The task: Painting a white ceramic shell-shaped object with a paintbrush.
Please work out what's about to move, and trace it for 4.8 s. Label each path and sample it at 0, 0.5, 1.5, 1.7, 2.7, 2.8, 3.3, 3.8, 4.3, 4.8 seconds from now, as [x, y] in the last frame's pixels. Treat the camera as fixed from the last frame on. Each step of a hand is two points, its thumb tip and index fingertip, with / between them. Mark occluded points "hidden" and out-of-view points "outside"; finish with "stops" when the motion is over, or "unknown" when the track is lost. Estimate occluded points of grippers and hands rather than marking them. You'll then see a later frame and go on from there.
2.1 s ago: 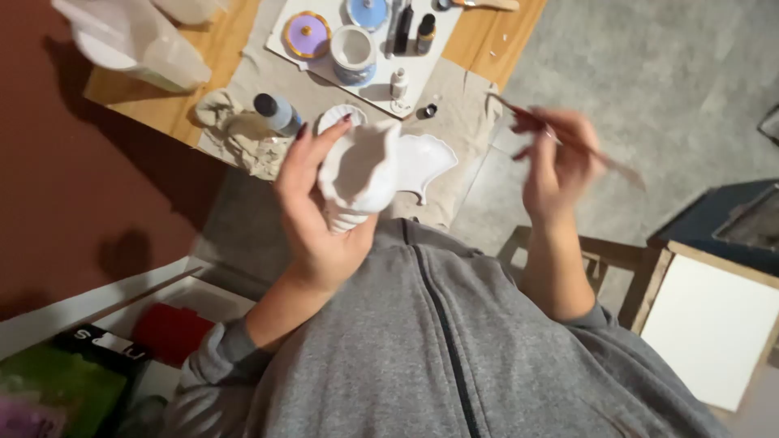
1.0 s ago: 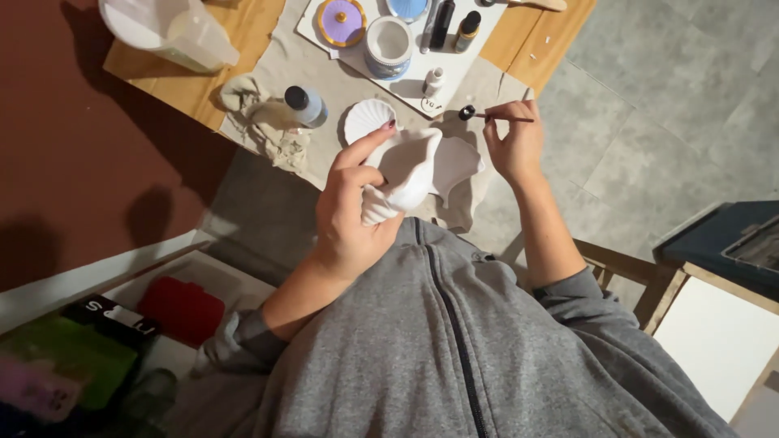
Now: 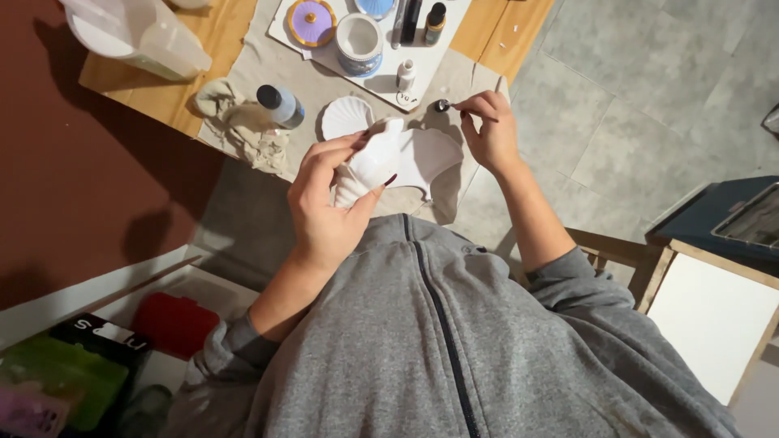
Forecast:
white ceramic conch shell: [369, 163] [365, 166] [394, 162] [394, 163] [398, 168] [398, 168] [375, 163] [372, 169] stops
thin paintbrush with red-brown handle: [472, 109] [506, 99] [546, 210] [533, 226] [554, 209] [535, 225] [481, 277] [468, 291] [465, 289] [479, 303]
left hand: [380, 179]/[354, 148] [376, 185]/[349, 149] [396, 188]/[373, 153] [398, 188]/[373, 153] [393, 188]/[374, 162] [394, 189]/[375, 162] [365, 191]/[365, 159] [360, 190]/[361, 159] [362, 190]/[361, 161] [367, 196]/[355, 155]
right hand: [466, 117]/[460, 109] [487, 101]/[489, 96] [484, 194]/[490, 188] [480, 204]/[490, 202] [499, 183]/[504, 183] [480, 201]/[487, 199] [435, 215]/[440, 223] [420, 226]/[423, 233] [424, 224]/[426, 229] [419, 246]/[426, 240]

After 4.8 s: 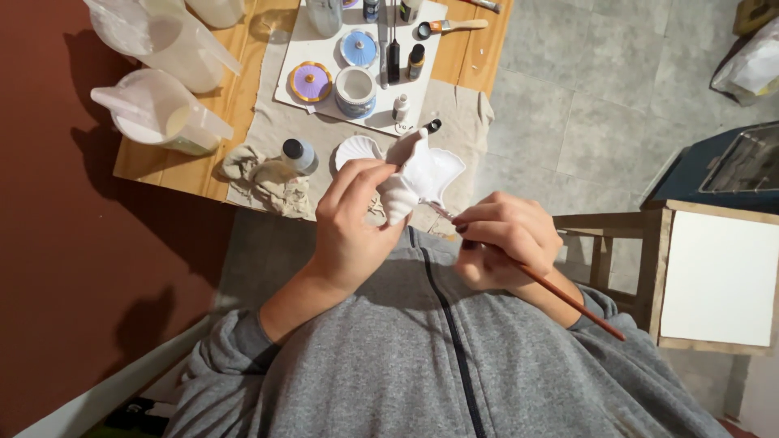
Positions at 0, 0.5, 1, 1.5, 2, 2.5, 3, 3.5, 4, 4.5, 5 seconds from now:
thin paintbrush with red-brown handle: [525, 269] [530, 241] [558, 210] [541, 246] [528, 256] [558, 215] [541, 241] [553, 224] [562, 205] [563, 190] [540, 187]
left hand: [404, 201]/[391, 165] [407, 201]/[386, 164] [407, 202]/[386, 168] [403, 194]/[393, 168] [401, 200]/[395, 174] [405, 197]/[397, 175] [408, 207]/[391, 179] [407, 201]/[394, 181] [408, 205]/[387, 181] stops
right hand: [461, 231]/[467, 224] [480, 227]/[478, 216] [508, 199]/[504, 196] [479, 223]/[477, 220] [478, 224]/[475, 219] [504, 191]/[501, 185] [482, 224]/[481, 219] [491, 213]/[488, 208] [513, 191]/[509, 186] [527, 183]/[523, 185] [515, 183]/[512, 187]

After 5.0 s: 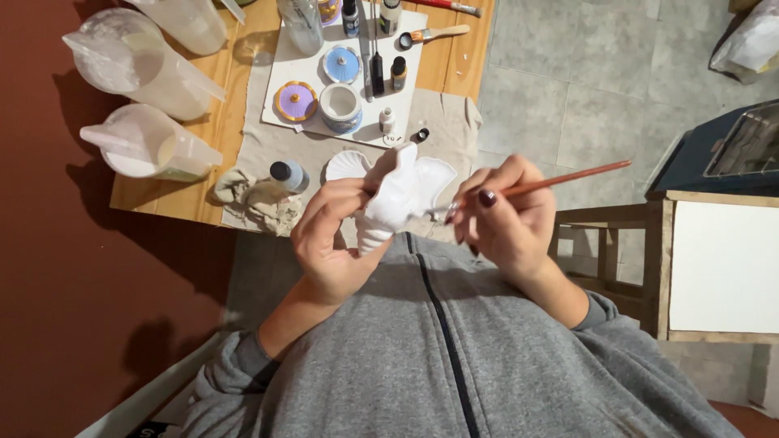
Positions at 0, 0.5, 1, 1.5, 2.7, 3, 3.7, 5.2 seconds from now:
white ceramic conch shell: [389, 198] [391, 204] [395, 207] [397, 209] [399, 210] [400, 211] [398, 211] [395, 216]
thin paintbrush with red-brown handle: [522, 189] [512, 183] [519, 164] [522, 167] [530, 170] [537, 162] [549, 224] [548, 218]
left hand: [392, 220]/[367, 199] [395, 223]/[373, 202] [397, 224]/[371, 211] [399, 224]/[376, 211] [399, 223]/[380, 211] [401, 221]/[378, 213] stops
right hand: [496, 186]/[495, 190] [484, 192]/[484, 195] [497, 168]/[494, 177] [488, 180]/[488, 187] [494, 178]/[492, 183] [499, 170]/[497, 175] [513, 194]/[515, 189] [497, 207]/[494, 203]

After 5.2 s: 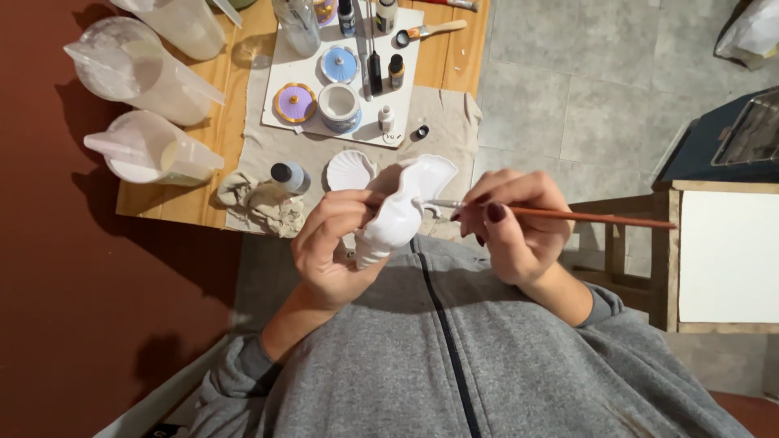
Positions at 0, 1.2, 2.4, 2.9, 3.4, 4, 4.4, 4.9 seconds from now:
thin paintbrush with red-brown handle: [545, 213] [542, 228] [526, 260] [532, 253] [547, 214] [544, 237] [543, 214] [537, 222]
right hand: [493, 203]/[490, 199] [493, 213]/[491, 203] [477, 229]/[473, 221] [462, 244]/[461, 239] [493, 207]/[489, 207] [490, 230]/[484, 226] [498, 212]/[490, 209] [488, 205]/[480, 204]

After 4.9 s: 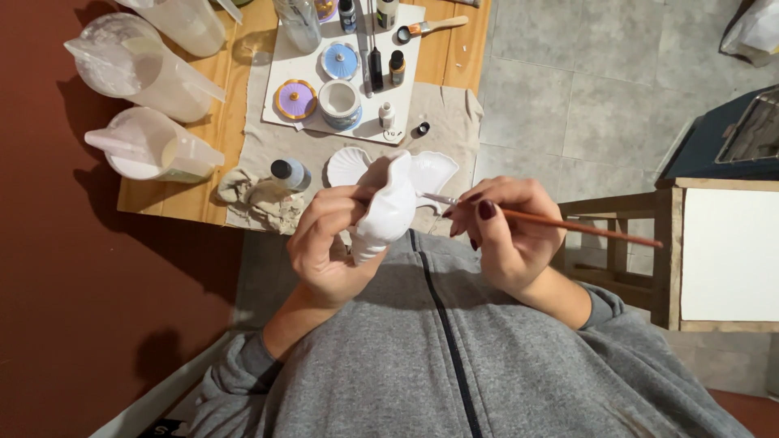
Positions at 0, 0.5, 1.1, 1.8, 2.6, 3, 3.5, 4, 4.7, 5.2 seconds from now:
white ceramic conch shell: [386, 207] [380, 212] [384, 206] [383, 206] [371, 199] [369, 199] [368, 197] [369, 201] stops
thin paintbrush with red-brown handle: [540, 219] [587, 215] [535, 220] [541, 236] [506, 253] [511, 255] [499, 266] [496, 269] [493, 266] [514, 269]
left hand: [389, 223]/[362, 210] [385, 244]/[370, 195] [370, 218]/[373, 183] [369, 217]/[371, 184] [350, 202]/[368, 171] stops
right hand: [491, 201]/[483, 200] [558, 203]/[559, 194] [493, 215]/[480, 200] [497, 238]/[477, 215] [472, 243]/[459, 230] [472, 245]/[459, 226] [458, 253]/[452, 227] [451, 262]/[450, 229] [461, 250]/[452, 230] [469, 252]/[456, 230]

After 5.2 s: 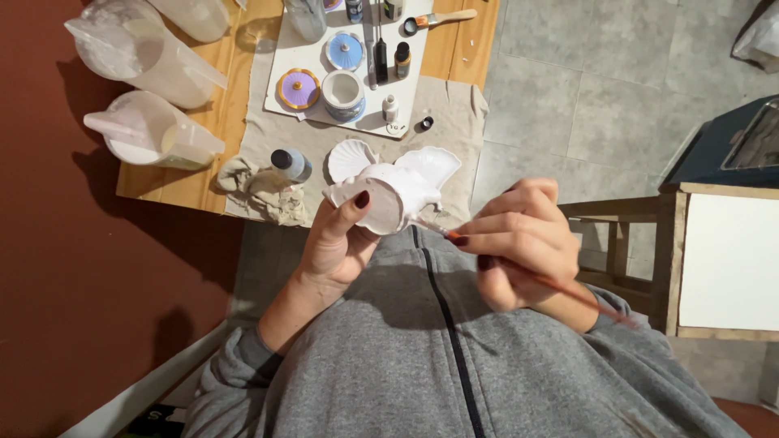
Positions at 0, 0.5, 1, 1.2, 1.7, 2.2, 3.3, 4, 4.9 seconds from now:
white ceramic conch shell: [382, 197] [387, 204] [384, 203] [384, 200] [372, 184] [367, 182] [376, 196] stops
thin paintbrush with red-brown handle: [526, 271] [528, 137] [532, 137] [542, 183] [487, 218] [463, 236] [541, 242] [528, 272] [537, 266]
left hand: [359, 199]/[376, 168] [372, 205]/[393, 174] [368, 205]/[385, 171] [363, 205]/[383, 168] [357, 204]/[359, 157] [351, 200]/[362, 155] [360, 215]/[371, 168] [361, 213]/[372, 168] [348, 208]/[371, 160]
right hand: [479, 252]/[468, 229] [495, 159]/[478, 176] [496, 156]/[476, 173] [516, 170]/[494, 170] [492, 214]/[469, 199] [457, 225]/[447, 210] [503, 226]/[489, 213] [487, 261]/[490, 232] [501, 243]/[500, 223]

